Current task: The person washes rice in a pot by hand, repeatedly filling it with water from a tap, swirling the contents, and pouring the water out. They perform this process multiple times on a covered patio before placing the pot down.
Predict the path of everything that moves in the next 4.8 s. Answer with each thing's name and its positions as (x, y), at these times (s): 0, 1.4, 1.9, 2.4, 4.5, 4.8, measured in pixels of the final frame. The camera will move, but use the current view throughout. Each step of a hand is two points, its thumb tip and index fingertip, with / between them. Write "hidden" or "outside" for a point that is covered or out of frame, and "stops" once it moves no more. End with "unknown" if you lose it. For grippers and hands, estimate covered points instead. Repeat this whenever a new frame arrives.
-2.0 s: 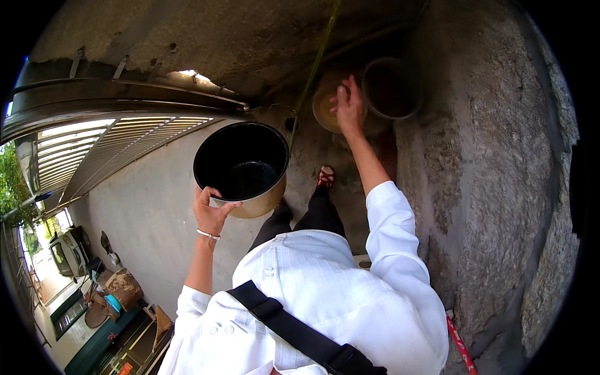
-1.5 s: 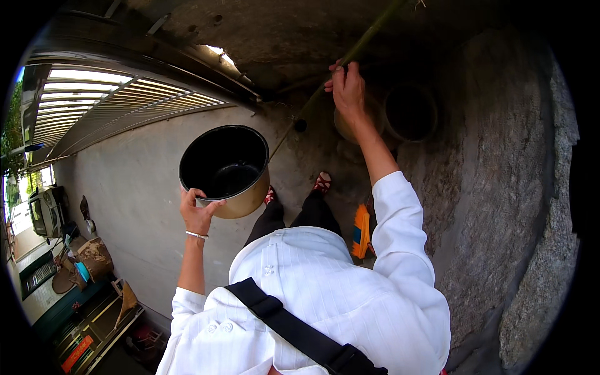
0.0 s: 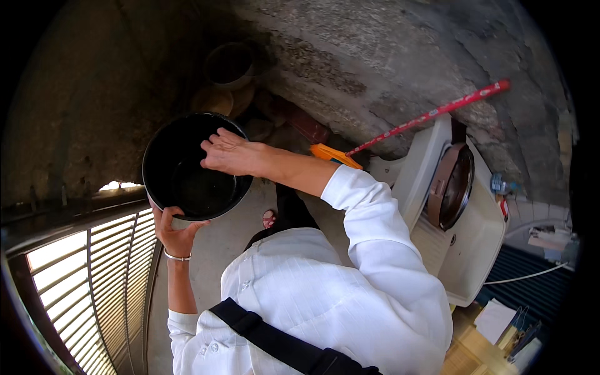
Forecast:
gold inner cooker pot with black interior: (197, 167) (468, 262) (480, 247) (483, 241) (469, 247) (467, 262)
left hand: (209, 218)/(181, 215) (490, 283)/(507, 252) unknown
right hand: (219, 165)/(212, 161) (470, 286)/(468, 280) (477, 268)/(475, 264) (482, 259)/(479, 257) (469, 271)/(466, 269) (464, 288)/(461, 285)

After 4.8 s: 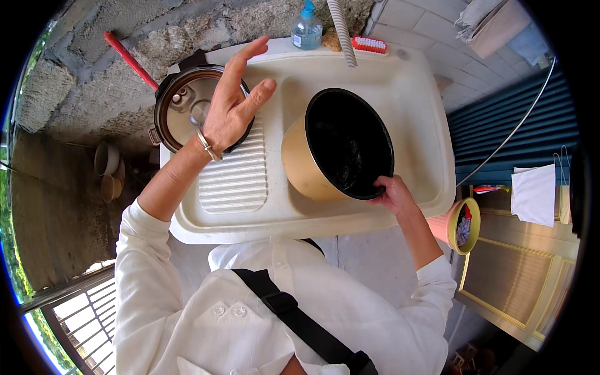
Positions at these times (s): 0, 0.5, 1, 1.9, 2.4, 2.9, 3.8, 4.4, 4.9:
gold inner cooker pot with black interior: (339, 145) (171, 189) (124, 274) (120, 272) (121, 262) (122, 266) (122, 270) (126, 268) (133, 265)
left hand: (273, 83)/(262, 39) (153, 230)/(151, 202) (145, 300)/(139, 292) (128, 294)/(125, 308) (131, 285)/(125, 300) (131, 289)/(133, 299) (139, 291)/(133, 298) (136, 292)/(131, 297) (138, 290)/(132, 289)
right hand: (376, 181)/(369, 181) (231, 181)/(234, 183) (120, 249)/(117, 238) (131, 261)/(130, 262) (131, 257)/(126, 259) (126, 270)/(124, 271) (135, 283)/(138, 281) (145, 275)/(146, 275) (151, 261)/(154, 258)

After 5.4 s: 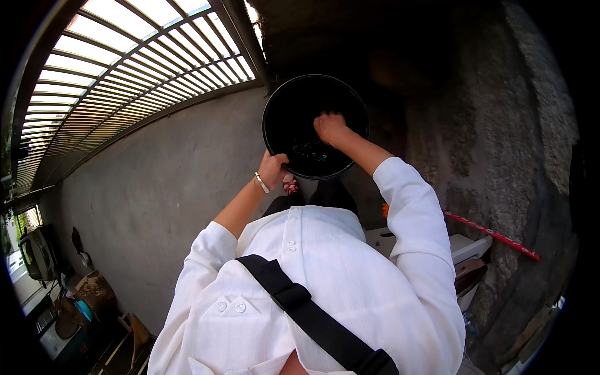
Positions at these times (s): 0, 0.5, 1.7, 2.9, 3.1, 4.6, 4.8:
gold inner cooker pot with black interior: (315, 127) (337, 85) (373, 55) (363, 45) (333, 52) (175, 321) (238, 369)
left hand: (288, 158)/(292, 145) (316, 114)/(323, 113) (354, 48)/(331, 48) (359, 55)/(327, 53) (321, 66)/(298, 76) (190, 327)/(209, 318) (248, 362)/(264, 361)
right hand: (320, 127)/(319, 124) (351, 127)/(356, 121) (396, 75)/(388, 81) (395, 65)/(387, 69) (366, 63)/(370, 70) (166, 304)/(163, 302) (213, 348)/(211, 350)

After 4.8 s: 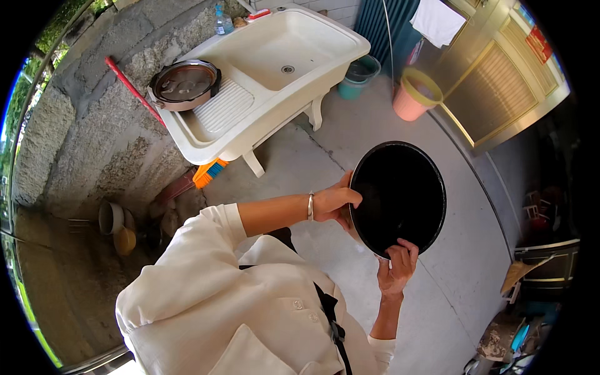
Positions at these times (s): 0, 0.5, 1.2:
gold inner cooker pot with black interior: (396, 200) (230, 66) (214, 84)
left hand: (357, 205)/(363, 178) (207, 88)/(220, 87) (194, 101)/(206, 102)
right hand: (382, 252)/(387, 252) (254, 87)/(256, 77) (231, 97)/(236, 88)

